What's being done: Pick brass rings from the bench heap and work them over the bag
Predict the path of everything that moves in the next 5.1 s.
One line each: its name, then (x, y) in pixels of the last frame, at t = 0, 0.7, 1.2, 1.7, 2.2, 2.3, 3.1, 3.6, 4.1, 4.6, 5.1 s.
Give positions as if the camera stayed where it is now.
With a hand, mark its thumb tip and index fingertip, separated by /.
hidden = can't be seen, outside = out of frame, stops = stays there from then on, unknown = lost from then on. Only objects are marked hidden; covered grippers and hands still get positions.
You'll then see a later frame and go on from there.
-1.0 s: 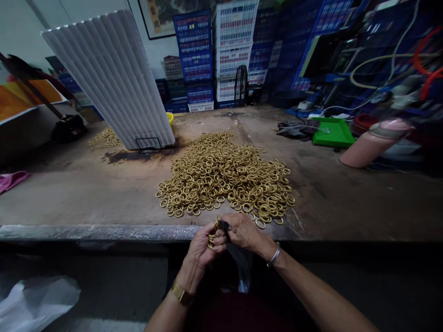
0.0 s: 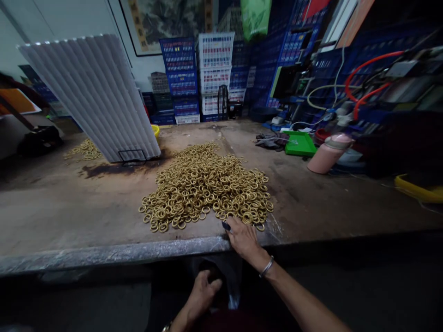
small dark hand blade: (226, 226) (231, 218) (226, 221) (222, 224) (213, 239) (212, 239) (231, 231) (236, 228) (226, 220) (223, 219) (224, 222)
bunch of brass rings: hidden (213, 230) (210, 230) (211, 234) (208, 236) (208, 237) (208, 236) (201, 255) hidden hidden hidden
brass ring: hidden hidden hidden hidden hidden hidden hidden (231, 225) (215, 228) stops
left hand: (225, 281)/(221, 283) (215, 236)/(214, 228) (215, 234)/(215, 235) (209, 234)/(212, 239) (209, 232)/(211, 239) (209, 233)/(210, 240) (208, 239)/(210, 243) (206, 232)/(209, 231) (211, 228)/(211, 224) (211, 228)/(212, 233) (211, 229)/(213, 238)
right hand: (230, 230)/(226, 226) (219, 222)/(222, 226) (212, 229)/(212, 226) (211, 227)/(215, 235) (217, 244)/(213, 245) (217, 244)/(213, 243) (234, 236)/(229, 229) (242, 232)/(239, 228) (217, 225)/(222, 230) (214, 222)/(217, 230) (215, 223)/(216, 229)

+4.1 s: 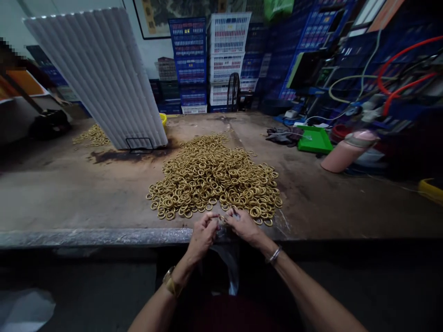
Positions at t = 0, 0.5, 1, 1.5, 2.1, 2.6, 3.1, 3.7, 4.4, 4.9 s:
small dark hand blade: (235, 212) (231, 211) (232, 215) (222, 228) (224, 224) (222, 231) (233, 214) (228, 214) stops
left hand: (219, 219)/(219, 216) (219, 219)/(220, 224) (219, 220)/(220, 229) (220, 220)/(219, 229) (221, 226)/(221, 237) (220, 228)/(219, 236) (217, 231)/(221, 241) (216, 226)/(216, 234) (218, 227)/(219, 234) (218, 226)/(220, 234)
right hand: (224, 217)/(229, 222) (222, 214)/(224, 221) (222, 215)/(223, 220) (228, 231)/(220, 230) (228, 228)/(223, 227) (227, 235)/(221, 233) (233, 218)/(234, 214) (230, 218)/(230, 213) (220, 221)/(221, 222) (220, 219)/(221, 228)

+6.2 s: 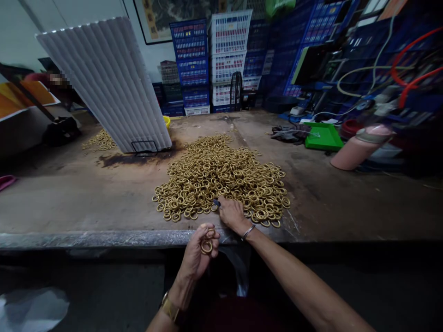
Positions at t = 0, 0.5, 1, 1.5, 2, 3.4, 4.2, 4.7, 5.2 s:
small dark hand blade: (217, 203) (223, 208) (231, 214) (231, 216) (230, 223) (249, 213) (288, 195) (254, 189) (231, 180)
bunch of brass rings: (207, 244) hidden hidden hidden hidden (224, 251) (217, 235) (220, 233) (220, 233)
left hand: (208, 227)/(212, 228) (217, 221)/(215, 215) (219, 222)/(221, 225) (219, 222)/(221, 232) (218, 224)/(220, 231) (228, 233)/(230, 239) (220, 220)/(222, 224) (222, 219)/(225, 219) (223, 219)/(225, 219)
right hand: (222, 206)/(220, 204) (222, 218)/(222, 223) (222, 218)/(224, 225) (223, 218)/(224, 225) (224, 222)/(222, 227) (241, 216)/(248, 201) (281, 196)/(285, 190) (248, 188)/(256, 180) (226, 185)/(233, 171)

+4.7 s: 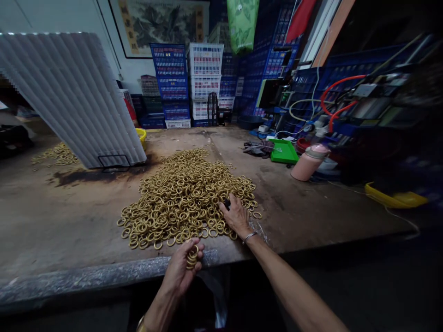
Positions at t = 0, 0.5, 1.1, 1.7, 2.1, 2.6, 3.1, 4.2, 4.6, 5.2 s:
small dark hand blade: (227, 204) (205, 196) (236, 206) (240, 225) (221, 222) (217, 225) (210, 238) (215, 243) (205, 257) (210, 246)
bunch of brass rings: (192, 257) (192, 257) (191, 258) hidden hidden hidden (188, 242) hidden hidden (182, 284)
left hand: (194, 240)/(198, 239) (195, 240)/(198, 240) (197, 242)/(195, 241) (205, 249)/(206, 250) (210, 248)/(211, 238) (201, 241)/(201, 245) (193, 225)/(194, 225) (200, 254)/(205, 261) (201, 258)/(202, 269) (184, 264)/(190, 263)
right hand: (221, 203)/(229, 194) (200, 201)/(207, 187) (230, 208)/(231, 208) (238, 230)/(238, 227) (212, 232)/(209, 222) (210, 224)/(211, 228) (217, 242)/(208, 226) (207, 243)/(206, 249) (211, 259)/(205, 258) (206, 250)/(209, 247)

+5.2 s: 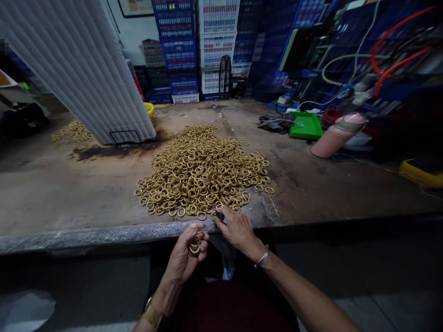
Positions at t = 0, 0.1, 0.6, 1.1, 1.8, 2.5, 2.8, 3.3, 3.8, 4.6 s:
small dark hand blade: (220, 216) (217, 214) (218, 213) (221, 219) (222, 220) (214, 231) (215, 231) (201, 217) (208, 214) (211, 219)
bunch of brass rings: (196, 243) (194, 245) hidden hidden (205, 246) (199, 252) (197, 255) (192, 259) (188, 249) (188, 242)
brass ring: hidden hidden hidden hidden hidden hidden hidden hidden (202, 219) (201, 232)
left hand: (197, 228)/(202, 228) (196, 227)/(201, 231) (207, 218)/(207, 218) (211, 223)/(211, 232) (210, 225)/(215, 230) (209, 229)/(210, 237) (209, 232)/(209, 241) (197, 238)/(200, 247) (190, 233)/(191, 237) (201, 233)/(202, 235)
right hand: (217, 219)/(220, 217) (217, 217)/(219, 215) (219, 218)/(219, 214) (217, 220)/(216, 221) (213, 218)/(215, 227) (218, 235)/(214, 235) (216, 234)/(214, 238) (201, 220)/(202, 216) (204, 218)/(204, 219) (202, 224)/(207, 232)

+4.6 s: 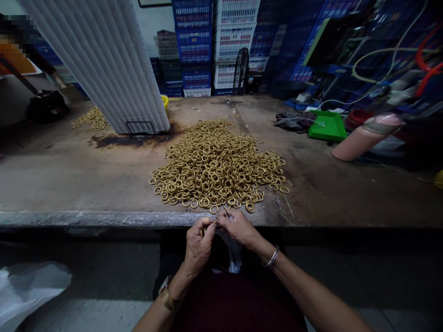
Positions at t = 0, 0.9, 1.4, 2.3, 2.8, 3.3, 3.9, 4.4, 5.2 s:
small dark hand blade: (226, 212) (220, 227) (219, 206) (222, 211) (222, 216) (226, 214) (227, 217) (218, 225) (223, 215)
bunch of brass rings: (203, 231) (205, 232) (210, 249) hidden hidden (201, 229) hidden hidden (208, 242)
brass ring: hidden hidden hidden (211, 213) (213, 217) (214, 217) (215, 219) (214, 220) (219, 229)
left hand: (216, 224)/(217, 227) (218, 223)/(218, 231) (213, 231)/(216, 242) (205, 215)/(207, 214) (214, 218)/(213, 226) (214, 220)/(217, 225) (212, 219)/(214, 225) (215, 220)/(215, 229) (216, 233)/(219, 243)
right hand: (217, 216)/(221, 224) (224, 232)/(220, 232) (219, 209)/(216, 207) (215, 213)/(213, 214) (216, 216)/(213, 216) (215, 215)/(218, 220) (220, 216)/(218, 221) (222, 229)/(218, 229) (226, 219)/(222, 217)

